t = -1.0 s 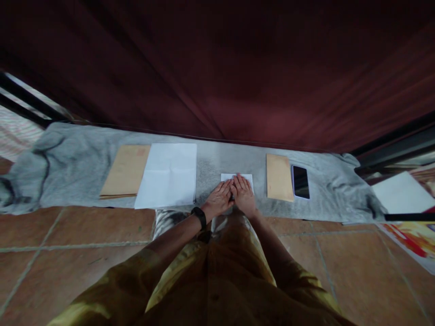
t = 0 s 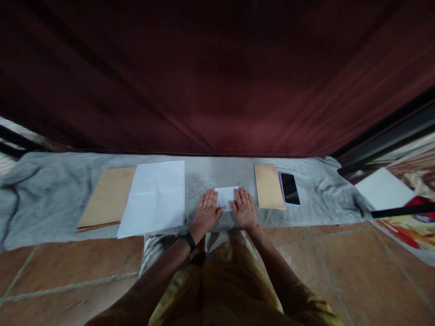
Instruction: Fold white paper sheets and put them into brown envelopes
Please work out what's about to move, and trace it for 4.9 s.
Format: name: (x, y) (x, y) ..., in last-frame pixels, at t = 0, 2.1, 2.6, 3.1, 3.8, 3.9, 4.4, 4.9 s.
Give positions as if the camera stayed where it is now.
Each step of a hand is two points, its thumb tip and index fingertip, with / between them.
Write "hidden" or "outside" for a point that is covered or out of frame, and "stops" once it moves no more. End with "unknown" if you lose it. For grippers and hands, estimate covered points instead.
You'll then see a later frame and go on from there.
brown envelope: (108, 197) (107, 195) (130, 192) (158, 189) (193, 194) (194, 195) (198, 196) (204, 205)
left hand: (221, 208)/(216, 194) (111, 212)/(89, 215) unknown
right hand: (232, 203)/(236, 191) (228, 202)/(230, 191) (228, 202)/(230, 190) (228, 202)/(229, 191) (219, 198)/(218, 198) (218, 199)/(217, 198) (215, 197)/(212, 196) (220, 202)/(217, 202)

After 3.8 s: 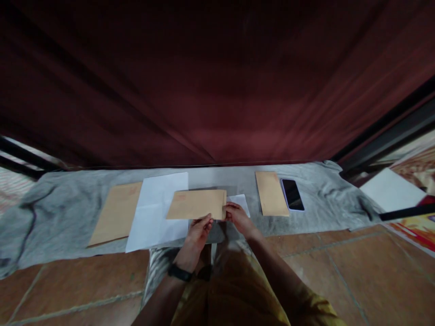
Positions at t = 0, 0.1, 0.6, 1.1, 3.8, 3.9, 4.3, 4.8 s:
brown envelope: (197, 205) (198, 205) (201, 206) (208, 214) (201, 215) (200, 214) (192, 213) (192, 208)
left hand: (214, 215)/(208, 216) (214, 216)/(208, 216) (221, 227)/(219, 227) (213, 236)/(216, 201) (203, 227)/(212, 200) (201, 225)/(209, 199) (194, 227)/(194, 197) (195, 223)/(184, 195)

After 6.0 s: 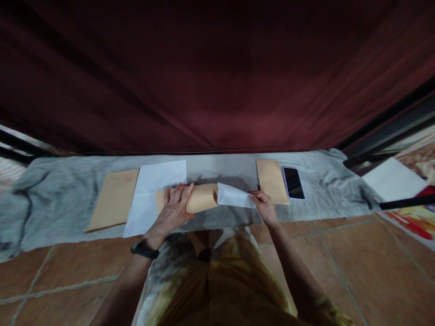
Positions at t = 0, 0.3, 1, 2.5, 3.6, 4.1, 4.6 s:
brown envelope: (188, 199) (188, 200) (193, 201) (205, 201) (222, 182) stops
left hand: (191, 213)/(192, 185) (190, 214)/(193, 186) (196, 216)/(199, 187) (207, 217)/(212, 188) (225, 208)/(219, 199) (221, 209)/(217, 200) (215, 207)/(209, 197)
right hand: (249, 196)/(248, 195) (249, 199)/(245, 200) (240, 202)/(241, 206) (232, 201)/(234, 193) (229, 202)/(231, 202) (233, 203)/(235, 202) unknown

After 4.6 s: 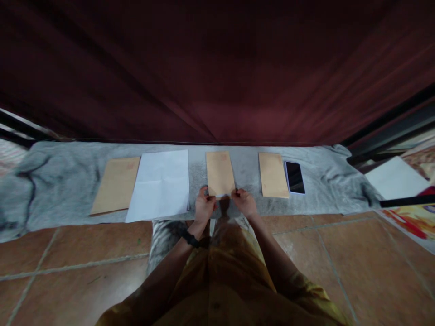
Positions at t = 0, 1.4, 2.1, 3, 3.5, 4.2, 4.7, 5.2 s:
left hand: (215, 198)/(209, 188) (210, 200)/(210, 192) (216, 200)/(219, 193) (227, 219)/(230, 203) (228, 217)/(227, 198) (221, 211)/(223, 196) (221, 214)/(217, 196) (214, 212)/(214, 195)

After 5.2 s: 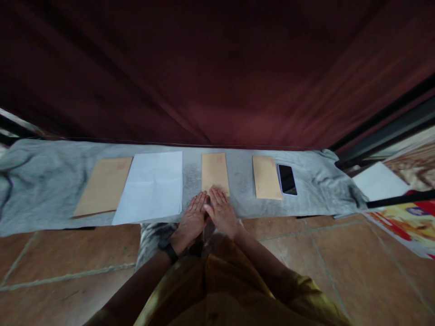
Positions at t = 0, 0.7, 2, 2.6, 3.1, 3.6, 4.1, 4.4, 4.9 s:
left hand: (207, 214)/(208, 197) (211, 214)/(209, 197) (208, 195)/(204, 183) (206, 196)/(204, 183) (205, 199)/(210, 185) (215, 209)/(214, 195) (211, 209)/(214, 195) (212, 211)/(209, 195) (216, 211)/(218, 196)
right hand: (207, 207)/(211, 192) (212, 210)/(218, 193) (221, 204)/(221, 192) (215, 192)/(215, 181) (225, 192)/(225, 181) (229, 194)/(229, 182) (215, 207)/(216, 194) (222, 207)/(223, 193) (223, 206)/(224, 193)

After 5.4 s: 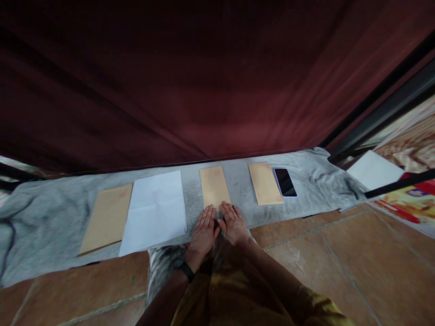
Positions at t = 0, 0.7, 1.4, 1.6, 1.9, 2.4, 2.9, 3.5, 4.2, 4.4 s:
left hand: (217, 225)/(216, 211) (223, 222)/(221, 208) (219, 224)/(217, 211) (221, 223)/(218, 210) (221, 223)/(219, 208) (216, 224)/(217, 209) (217, 224)/(210, 210) (210, 209)/(204, 207) (210, 211)/(207, 216) (209, 211)/(207, 214)
right hand: (220, 220)/(220, 207) (226, 221)/(225, 207) (213, 212)/(209, 204) (213, 204)/(209, 197) (216, 192)/(214, 182) (217, 221)/(217, 208) (224, 222)/(224, 207) (225, 222)/(224, 207) (215, 227)/(214, 212) (219, 226)/(219, 211)

